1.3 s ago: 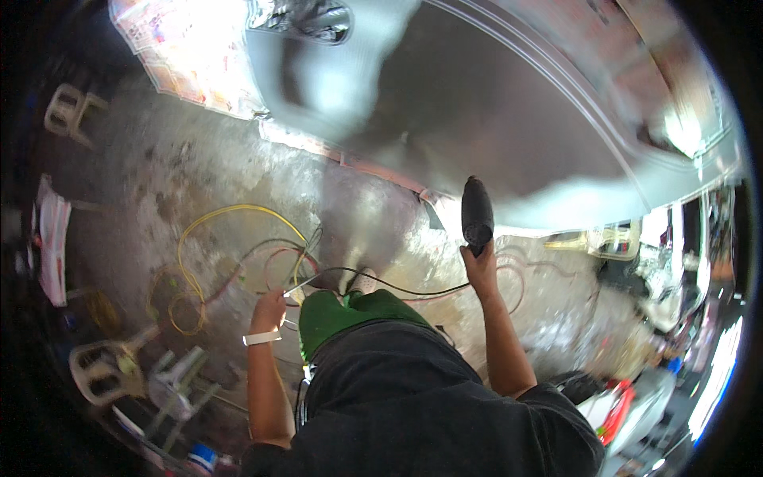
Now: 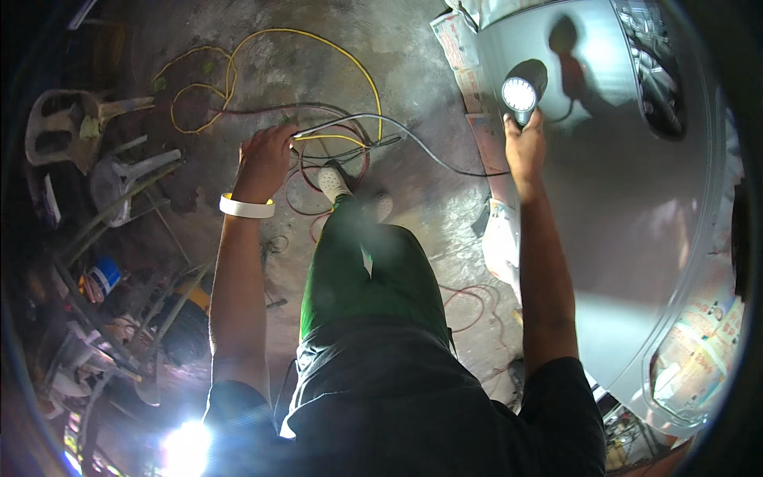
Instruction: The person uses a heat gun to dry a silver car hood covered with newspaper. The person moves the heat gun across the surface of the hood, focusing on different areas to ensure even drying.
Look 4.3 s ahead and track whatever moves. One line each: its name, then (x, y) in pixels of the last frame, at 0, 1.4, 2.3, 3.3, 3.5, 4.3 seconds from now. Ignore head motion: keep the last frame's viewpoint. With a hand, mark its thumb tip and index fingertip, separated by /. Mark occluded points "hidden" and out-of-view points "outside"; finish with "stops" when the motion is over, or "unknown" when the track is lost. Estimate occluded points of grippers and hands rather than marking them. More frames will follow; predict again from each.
black heat gun: (522, 93) (489, 116) (493, 264) (474, 163) (467, 138) (446, 82)
black power cord: (403, 129) (435, 132) (418, 217) (412, 194) (408, 183) (411, 156)
left hand: (289, 140)/(292, 130) (390, 131)/(391, 126) (392, 163)/(395, 161) (374, 167)/(376, 166) (369, 163)/(373, 161) (368, 157)/(370, 155)
right hand: (508, 116)/(530, 108) (472, 140)/(493, 132) (475, 266)/(489, 273) (471, 184)/(477, 174) (466, 161)/(472, 150) (452, 104)/(456, 95)

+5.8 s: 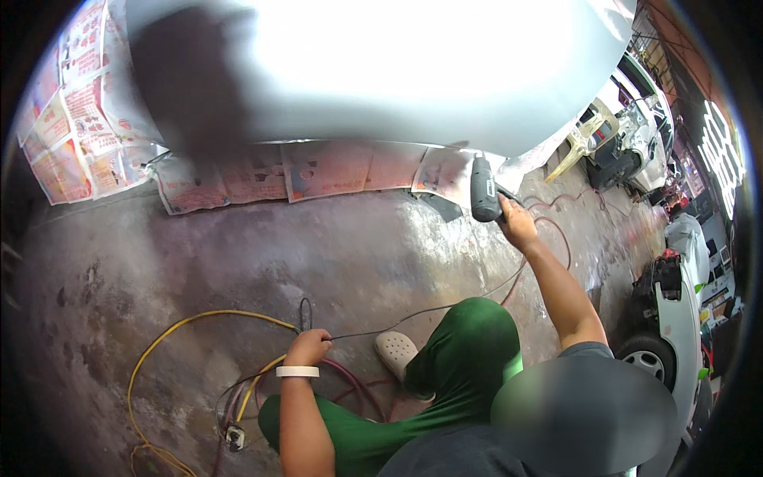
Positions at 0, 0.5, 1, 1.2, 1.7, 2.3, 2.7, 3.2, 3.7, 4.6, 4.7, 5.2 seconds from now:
black heat gun: (484, 191) (353, 185) (334, 183) (407, 167) (552, 177) (560, 161) (433, 111) (283, 80) (517, 108) (552, 129) (514, 119) (259, 106)
black power cord: (427, 310) (381, 295) (367, 281) (402, 291) (439, 285) (432, 284) (379, 277) (308, 253) (423, 276) (444, 285) (433, 295) (350, 262)
left hand: (330, 344)/(327, 340) (324, 341)/(313, 348) (322, 341)/(311, 349) (322, 338)/(312, 346) (321, 338)/(313, 348) (313, 333)/(305, 339) (318, 334)/(310, 339) (313, 335)/(305, 342) (322, 328)/(314, 333) (330, 333)/(320, 339) (329, 335)/(317, 340) (317, 332)/(307, 334)
right hand: (499, 216)/(501, 192) (380, 210)/(369, 183) (362, 215)/(356, 186) (427, 205)/(427, 180) (537, 194)/(543, 188) (546, 180)/(551, 182) (419, 157)/(425, 147) (280, 137)/(291, 126) (517, 144)/(517, 142) (549, 156)/(552, 157) (515, 152)/(518, 151) (279, 142)/(282, 134)

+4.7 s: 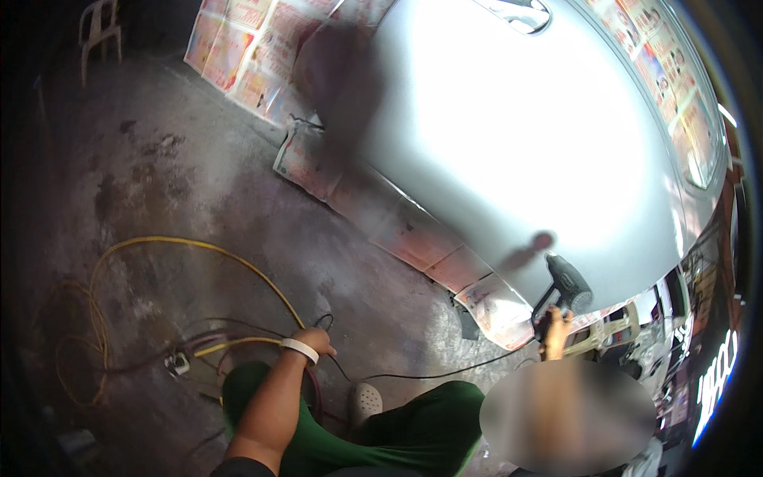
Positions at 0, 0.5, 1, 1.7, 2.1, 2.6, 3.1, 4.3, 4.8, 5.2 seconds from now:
black heat gun: (568, 285) (442, 172) (474, 33) (412, 63) (370, 101) (329, 155) (383, 84) (460, 197) (582, 287) (621, 331)
black power cord: (435, 377) (401, 313) (408, 226) (385, 252) (368, 267) (363, 286) (363, 266) (400, 312) (444, 350) (468, 360)
left hand: (336, 354)/(322, 351) (336, 344)/(323, 341) (344, 327)/(335, 327) (332, 329)/(331, 327) (327, 329)/(327, 327) (328, 332)/(326, 330) (328, 328)/(325, 326) (325, 335)/(319, 333) (325, 340)/(325, 337) (341, 354)/(341, 349)
right hand: (555, 308)/(557, 309) (437, 203)/(440, 200) (462, 66)/(469, 63) (405, 98)/(412, 88) (365, 134)/(372, 123) (340, 179)/(349, 163) (381, 118)/(395, 105) (450, 232)/(458, 225) (564, 306)/(569, 305) (607, 335)/(609, 338)

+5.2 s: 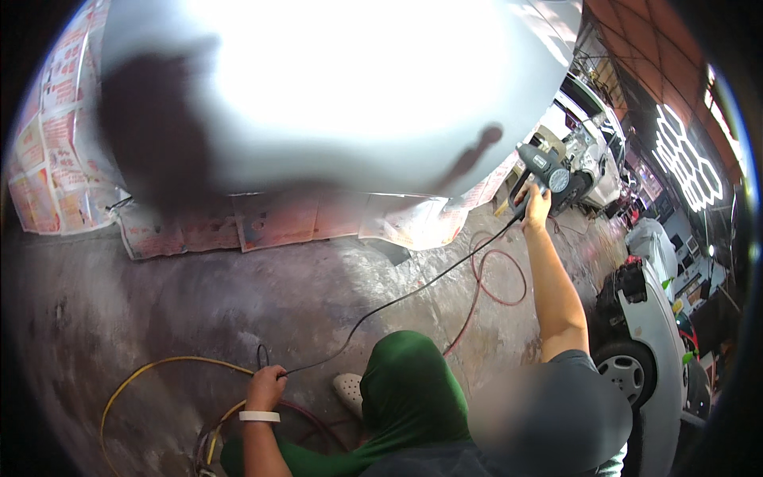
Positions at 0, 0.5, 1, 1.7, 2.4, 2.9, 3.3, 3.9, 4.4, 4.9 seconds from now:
black heat gun: (542, 168) (556, 145) (493, 210) (358, 238) (209, 251) (156, 255) (200, 252) (366, 227) (426, 225) (316, 245)
black power cord: (399, 298) (413, 290) (382, 324) (327, 362) (287, 347) (251, 329) (277, 336) (353, 351) (371, 350) (315, 344)
left hand: (284, 380)/(282, 375) (306, 385)/(304, 378) (284, 380)/(282, 374) (255, 368)/(257, 364) (259, 380)/(263, 373) (263, 376)/(267, 375) (263, 378)/(269, 372) (273, 379)/(273, 375) (281, 376)/(281, 373) (298, 384)/(288, 378)
right hand: (528, 181)/(532, 182) (542, 156)/(546, 159) (477, 221)/(482, 219) (378, 255)/(374, 238) (230, 258)/(225, 242) (183, 267)/(173, 245) (223, 265)/(218, 245) (377, 253)/(378, 232) (425, 253)/(437, 237) (329, 281)/(336, 252)

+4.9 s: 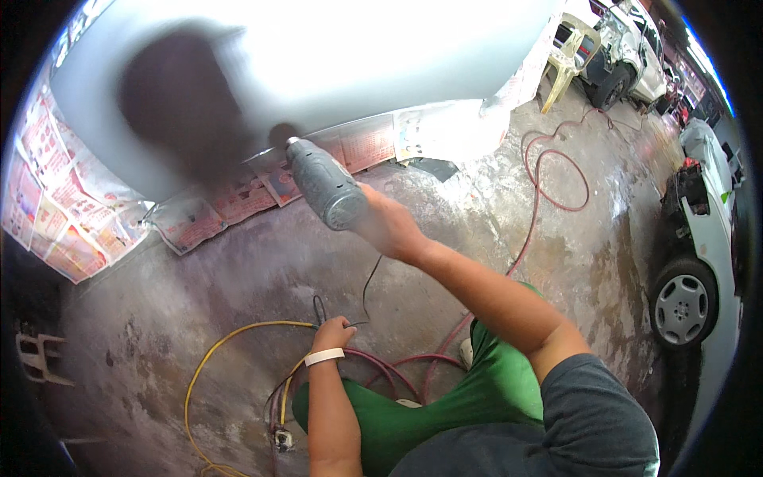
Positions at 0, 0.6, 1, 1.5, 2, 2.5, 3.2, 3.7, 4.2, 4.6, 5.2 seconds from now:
black heat gun: (325, 185) (515, 128) (435, 119) (435, 116) (555, 126) (445, 111) (521, 104) (491, 105) (473, 125) (523, 153) (496, 145)
black power cord: (367, 284) (383, 245) (371, 271) (373, 277) (398, 238) (376, 275) (388, 245) (394, 263) (390, 257) (399, 231) (398, 238)
right hand: (350, 220)/(350, 186) (485, 139)/(490, 142) (424, 154)/(424, 154) (429, 154)/(427, 151) (531, 132)/(535, 137) (439, 151)/(437, 146) (500, 128)/(500, 130) (476, 135)/(477, 137) (470, 142)/(466, 145) (517, 154)/(515, 157) (492, 151)/(490, 155)

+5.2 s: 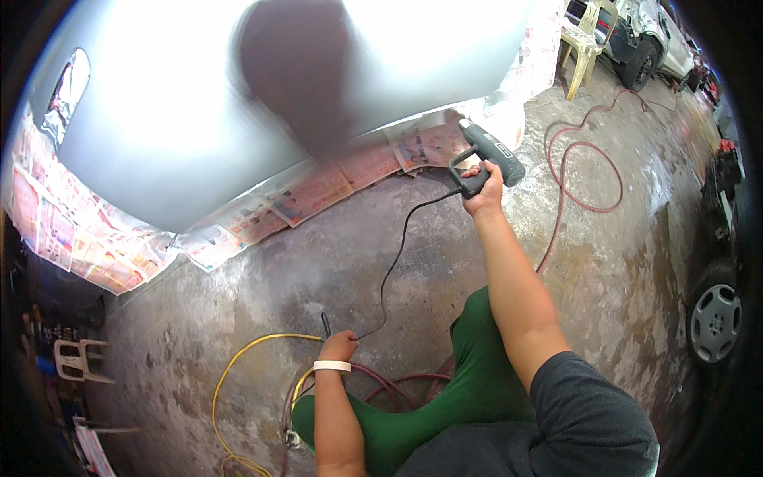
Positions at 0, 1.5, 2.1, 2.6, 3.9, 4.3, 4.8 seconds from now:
black heat gun: (490, 154) (505, 127) (603, 2) hidden hidden hidden hidden
black power cord: (397, 258) (397, 264) (449, 246) (504, 183) outside outside hidden
left hand: (356, 344)/(353, 340) (321, 364)/(318, 362) (262, 442)/(258, 442) (284, 433)/(274, 426) (496, 30)/(480, 58) unknown
right hand: (486, 161)/(484, 166) (496, 136)/(496, 142) (597, 8)/(601, 16) unknown

